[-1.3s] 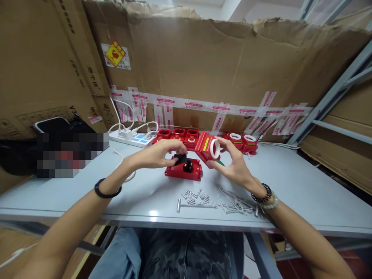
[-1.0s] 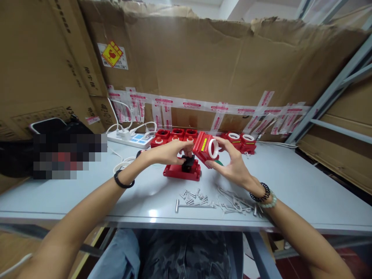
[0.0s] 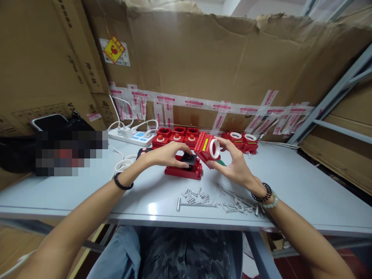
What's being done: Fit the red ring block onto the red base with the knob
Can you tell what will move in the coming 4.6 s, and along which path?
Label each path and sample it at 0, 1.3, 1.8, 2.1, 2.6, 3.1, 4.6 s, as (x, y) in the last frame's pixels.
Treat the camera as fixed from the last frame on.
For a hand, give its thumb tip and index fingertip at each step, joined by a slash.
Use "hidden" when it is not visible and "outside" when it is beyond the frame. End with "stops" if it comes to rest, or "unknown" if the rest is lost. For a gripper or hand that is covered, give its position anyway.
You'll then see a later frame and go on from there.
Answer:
red block with white ring: (208, 148) (210, 146) (212, 145) (213, 145) (212, 145) (218, 141) (214, 143)
red base plate with knob: (184, 170) (187, 171) (190, 175) stops
black square plate: (189, 160) (197, 168) stops
black round cap: hidden hidden hidden hidden (159, 155) (196, 162) (196, 162)
left hand: (188, 166)/(193, 156) (176, 175)/(180, 157) (181, 178)/(187, 160) (159, 157)/(157, 155) (161, 166)/(161, 158) (190, 165)/(195, 154) (197, 175)/(203, 157)
right hand: (209, 162)/(213, 138) (211, 159)/(216, 136) (212, 157)/(218, 135) (213, 156)/(219, 135) (212, 157)/(217, 136) (217, 153)/(224, 132) (214, 155)/(219, 134)

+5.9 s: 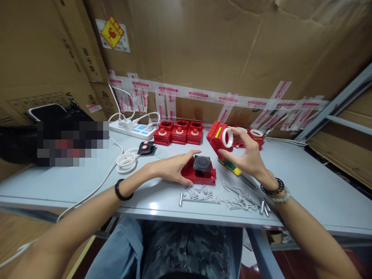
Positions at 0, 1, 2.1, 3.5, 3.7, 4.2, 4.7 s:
red block with white ring: (220, 138) (212, 128) (198, 159) (198, 165) stops
left hand: (192, 187)/(202, 152) (214, 175)/(204, 129) (198, 174)/(201, 145) (199, 180)/(203, 156) (199, 181)/(202, 157) (198, 182)/(204, 155) (199, 181)/(202, 160)
right hand: (220, 151)/(226, 129) (207, 136)/(222, 102) (203, 171)/(201, 149) (207, 175)/(203, 164) (207, 175)/(202, 164) (207, 175)/(203, 163) (208, 178)/(205, 165)

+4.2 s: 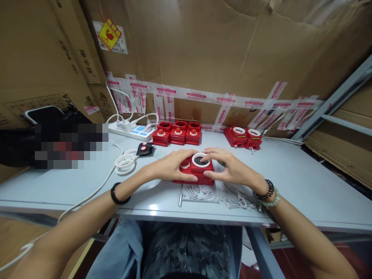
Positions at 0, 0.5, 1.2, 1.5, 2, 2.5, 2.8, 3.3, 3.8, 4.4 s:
left hand: (197, 181)/(203, 155) (198, 181)/(201, 160) (197, 180)/(200, 162) (197, 180)/(198, 163) (202, 180)/(199, 163) (202, 180)/(198, 162) (201, 180)/(198, 163) (202, 181)/(197, 163) (208, 183)/(206, 161) (202, 181)/(203, 156)
right hand: (205, 175)/(201, 163) (207, 178)/(203, 165) (205, 176)/(198, 162) (206, 176)/(199, 164) (206, 176)/(199, 165) (207, 175)/(200, 166) (206, 177)/(198, 165) (206, 179)/(201, 165) (206, 179)/(201, 165) (227, 168)/(227, 156)

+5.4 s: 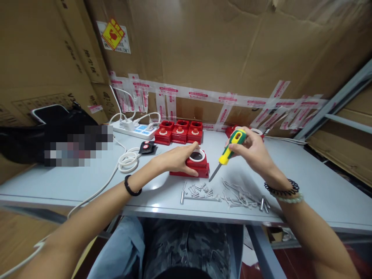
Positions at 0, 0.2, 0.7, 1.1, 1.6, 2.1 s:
right hand: (226, 145)/(235, 137) (225, 149)/(232, 145) (228, 147)/(234, 144) (225, 143)/(230, 142) (222, 145)/(230, 145) (219, 148)/(227, 149)

